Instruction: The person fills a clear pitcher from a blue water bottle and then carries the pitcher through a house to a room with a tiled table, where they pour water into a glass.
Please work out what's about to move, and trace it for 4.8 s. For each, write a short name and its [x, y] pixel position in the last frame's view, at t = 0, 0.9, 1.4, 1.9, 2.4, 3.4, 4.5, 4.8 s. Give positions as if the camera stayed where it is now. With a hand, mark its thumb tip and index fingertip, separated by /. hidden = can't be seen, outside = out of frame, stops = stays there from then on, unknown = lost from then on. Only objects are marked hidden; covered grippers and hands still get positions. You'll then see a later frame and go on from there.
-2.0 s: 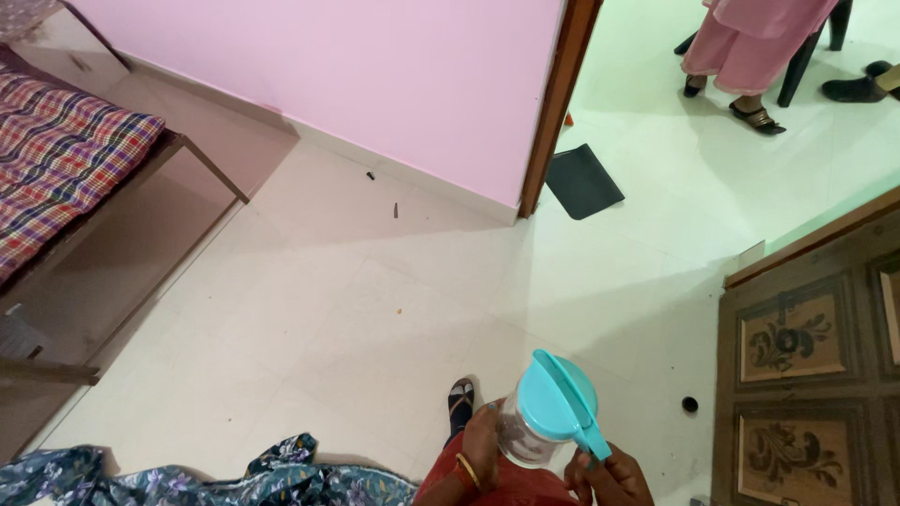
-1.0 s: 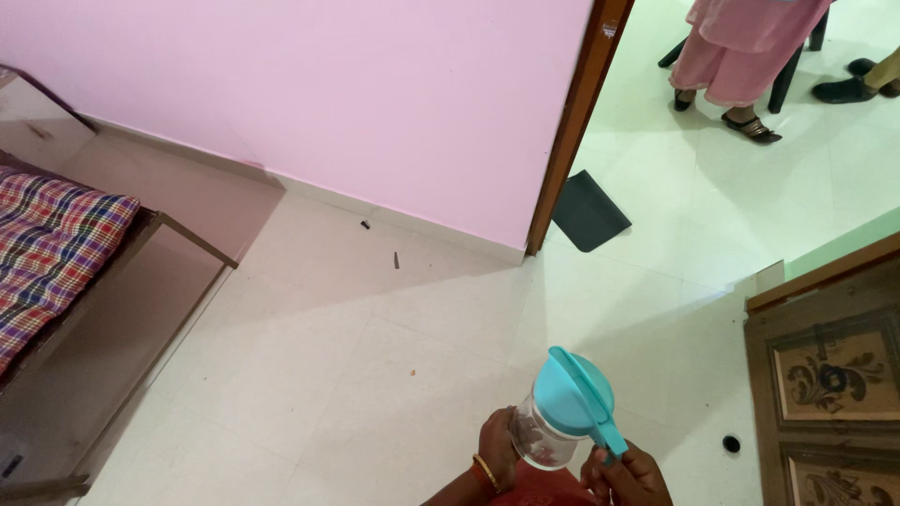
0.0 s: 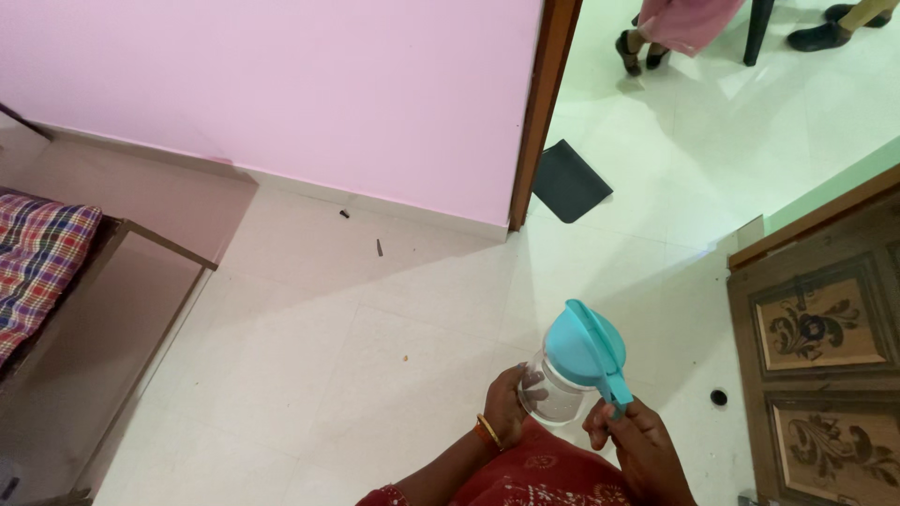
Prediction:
clear pitcher with turquoise lid: [574, 365] [578, 362] [631, 305] [726, 205] [722, 130] outside outside outside
left hand: [519, 369]/[531, 366] [525, 360]/[538, 355] [578, 306]/[579, 305] [666, 220]/[663, 224] [670, 145]/[667, 150] outside outside outside
right hand: [611, 401]/[595, 419] [609, 401]/[599, 412] [670, 334]/[656, 345] [782, 216]/[763, 232] [768, 135]/[753, 146] outside outside outside

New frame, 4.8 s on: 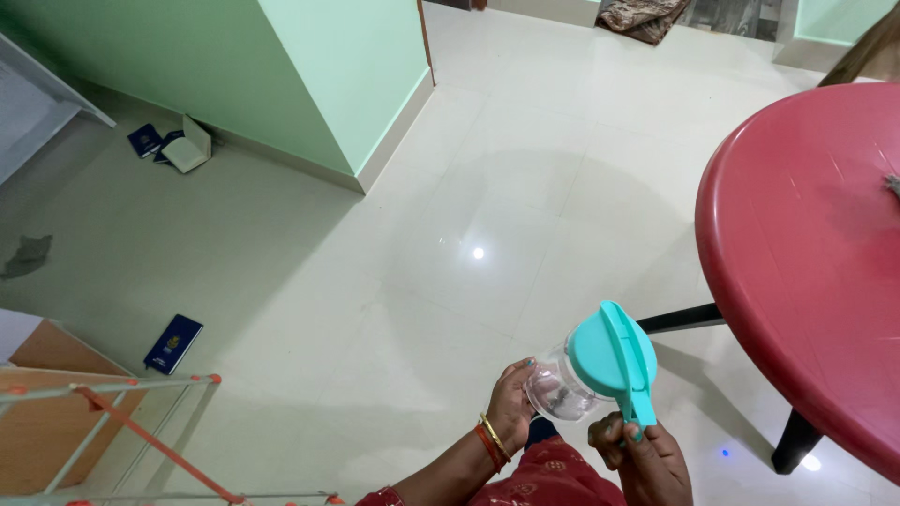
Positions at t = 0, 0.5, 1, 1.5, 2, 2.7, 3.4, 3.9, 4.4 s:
clear pitcher with turquoise lid: [592, 368] [622, 207] [602, 63] outside outside outside outside outside outside
left hand: [531, 363]/[534, 364] [569, 227]/[572, 232] [557, 86]/[562, 98] [605, 10]/[608, 24] outside outside outside outside outside
right hand: [635, 426]/[611, 436] [666, 214]/[646, 227] [630, 53]/[615, 66] outside/[650, 5] outside outside outside outside outside

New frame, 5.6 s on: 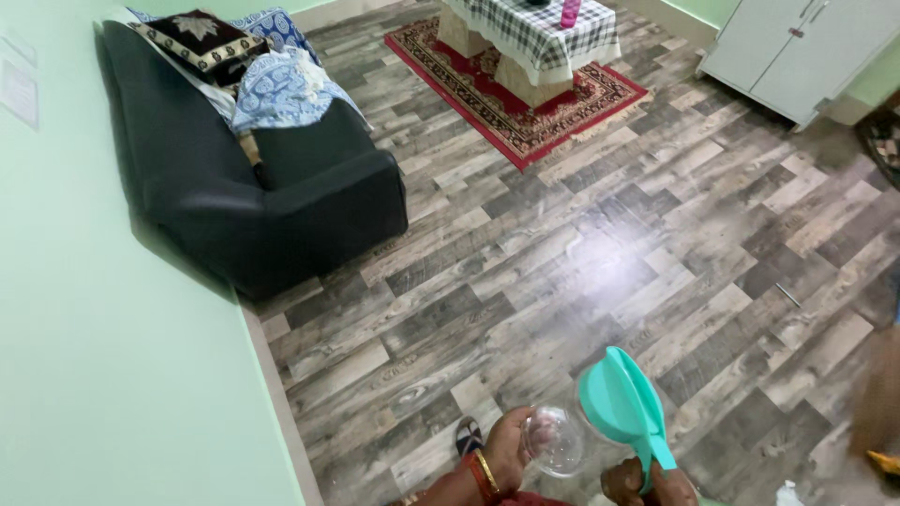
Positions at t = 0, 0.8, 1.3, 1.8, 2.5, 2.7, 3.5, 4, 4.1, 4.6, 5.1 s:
clear pitcher with turquoise lid: [593, 419] [544, 205] [530, 132] [505, 68] [485, 16] [482, 0] outside outside outside outside outside
left hand: [529, 410]/[541, 416] [503, 209]/[510, 215] [498, 143]/[507, 150] [475, 80]/[482, 88] [463, 25]/[471, 27] [463, 9]/[472, 11] outside outside outside outside outside
right hand: [643, 456]/[629, 464] [572, 206]/[565, 219] [557, 124]/[551, 137] [519, 62]/[514, 75] [502, 8]/[498, 20] outside/[496, 4] outside outside outside outside outside

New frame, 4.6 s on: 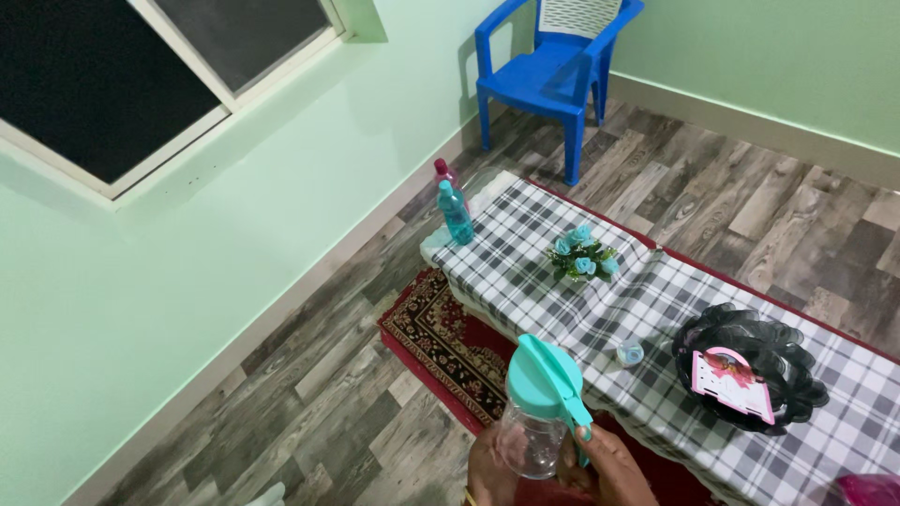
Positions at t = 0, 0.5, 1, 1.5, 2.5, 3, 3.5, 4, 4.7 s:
clear pitcher with turquoise lid: [539, 408] [553, 370] [577, 290] [569, 276] [560, 283] [554, 286] [552, 288] [555, 281] [561, 289]
left hand: [497, 425]/[508, 424] [529, 388]/[536, 386] [540, 287]/[554, 290] [540, 274]/[547, 283] [542, 296]/[548, 310] [533, 298]/[538, 310] [531, 303]/[535, 315] [533, 296]/[538, 308] [534, 312]/[540, 323]
right hand: [584, 426]/[570, 460] [589, 394]/[577, 415] [598, 312]/[578, 329] [577, 277]/[554, 287] [569, 266]/[557, 276] [571, 268]/[559, 276] [570, 265]/[559, 274] [575, 261]/[563, 270] [580, 256]/[571, 265]

